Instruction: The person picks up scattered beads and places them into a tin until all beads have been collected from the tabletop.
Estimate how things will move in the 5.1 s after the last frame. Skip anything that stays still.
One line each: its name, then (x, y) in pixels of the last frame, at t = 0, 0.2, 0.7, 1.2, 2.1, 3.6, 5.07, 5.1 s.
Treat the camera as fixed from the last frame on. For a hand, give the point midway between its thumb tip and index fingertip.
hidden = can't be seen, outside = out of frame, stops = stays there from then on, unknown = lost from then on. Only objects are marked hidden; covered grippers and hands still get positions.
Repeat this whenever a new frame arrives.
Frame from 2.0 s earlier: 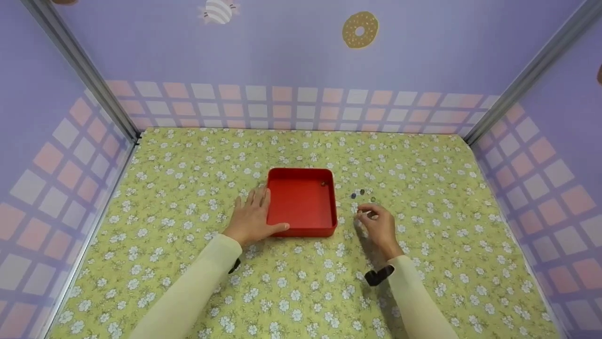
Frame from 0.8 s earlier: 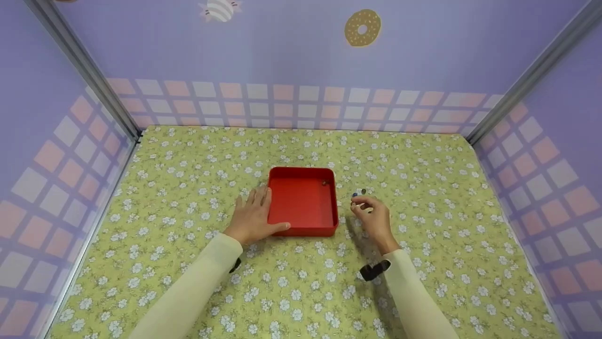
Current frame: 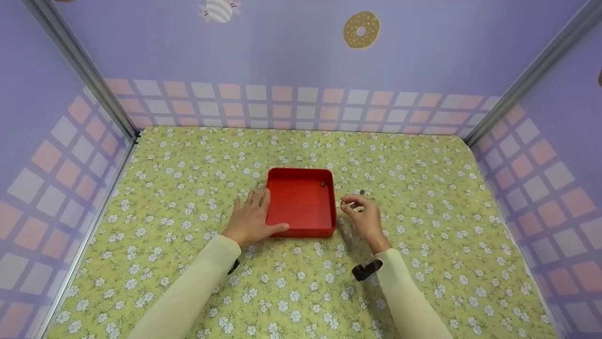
dark glass bead: (342, 202) (338, 203) (331, 202) (326, 200) (325, 185) stops
right hand: (338, 198) (335, 199) (327, 198) (320, 196) (320, 191) (338, 191) (353, 192) (354, 192)

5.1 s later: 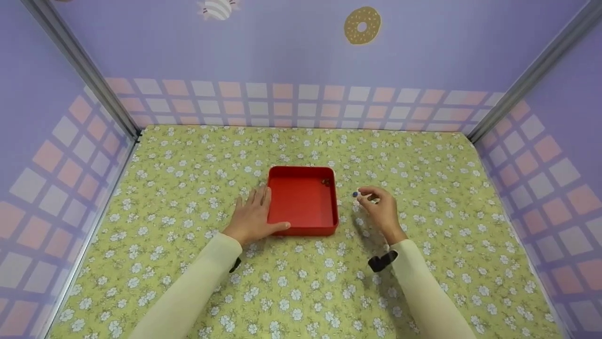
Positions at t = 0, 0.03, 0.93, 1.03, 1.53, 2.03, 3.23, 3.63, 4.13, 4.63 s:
right hand: (355, 190) (355, 190) (363, 191) (364, 191) (367, 192) stops

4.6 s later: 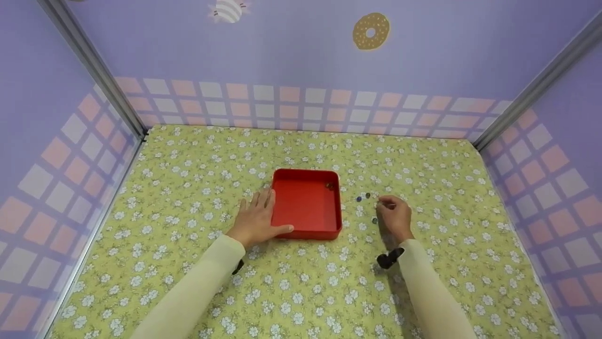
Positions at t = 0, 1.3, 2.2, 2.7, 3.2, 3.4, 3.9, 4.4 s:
amber glass bead: (378, 202) (377, 200) (370, 196) (367, 195) (363, 195) (361, 195) (356, 194) (349, 195)
right hand: (375, 198) (372, 195) (365, 192) (362, 190) (357, 190) (355, 190) (350, 189) (345, 190)

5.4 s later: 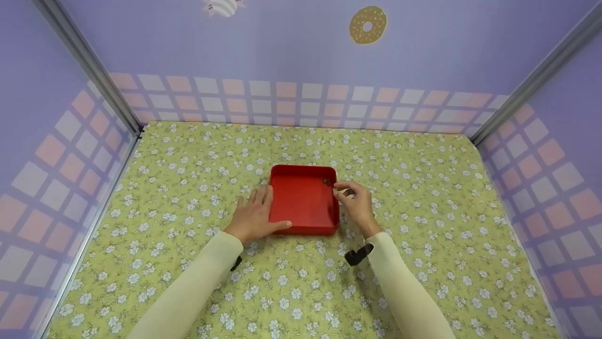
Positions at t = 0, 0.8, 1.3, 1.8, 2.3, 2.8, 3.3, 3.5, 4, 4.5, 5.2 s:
right hand: (331, 185) (332, 184) (336, 182) (342, 184) (348, 184) (354, 185) (361, 187) (363, 189) (370, 191) (371, 193) (371, 200)

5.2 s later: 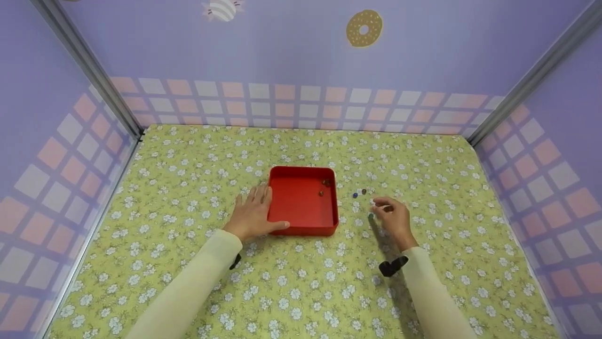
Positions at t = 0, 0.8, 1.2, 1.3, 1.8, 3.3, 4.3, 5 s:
green glass bead: (371, 216) (371, 216) (371, 215) (371, 214) (371, 214) (371, 211) (368, 207) (361, 201)
right hand: (369, 200) (368, 207) (367, 208) (367, 209) (366, 211) (367, 207) (363, 202) (357, 197)

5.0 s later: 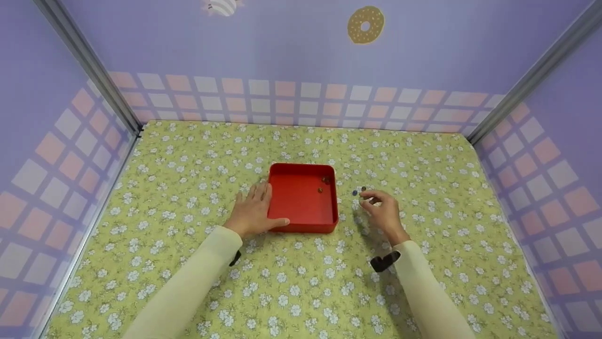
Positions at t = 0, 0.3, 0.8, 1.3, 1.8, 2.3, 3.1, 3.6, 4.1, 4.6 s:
green glass bead: (361, 199) (358, 198) (351, 195) (343, 194) (338, 193) (333, 193) (329, 192) (327, 193) (321, 206) (321, 206)
right hand: (357, 194) (353, 193) (346, 190) (338, 189) (334, 189) (330, 190) (324, 190) (322, 190) (324, 187) (331, 184)

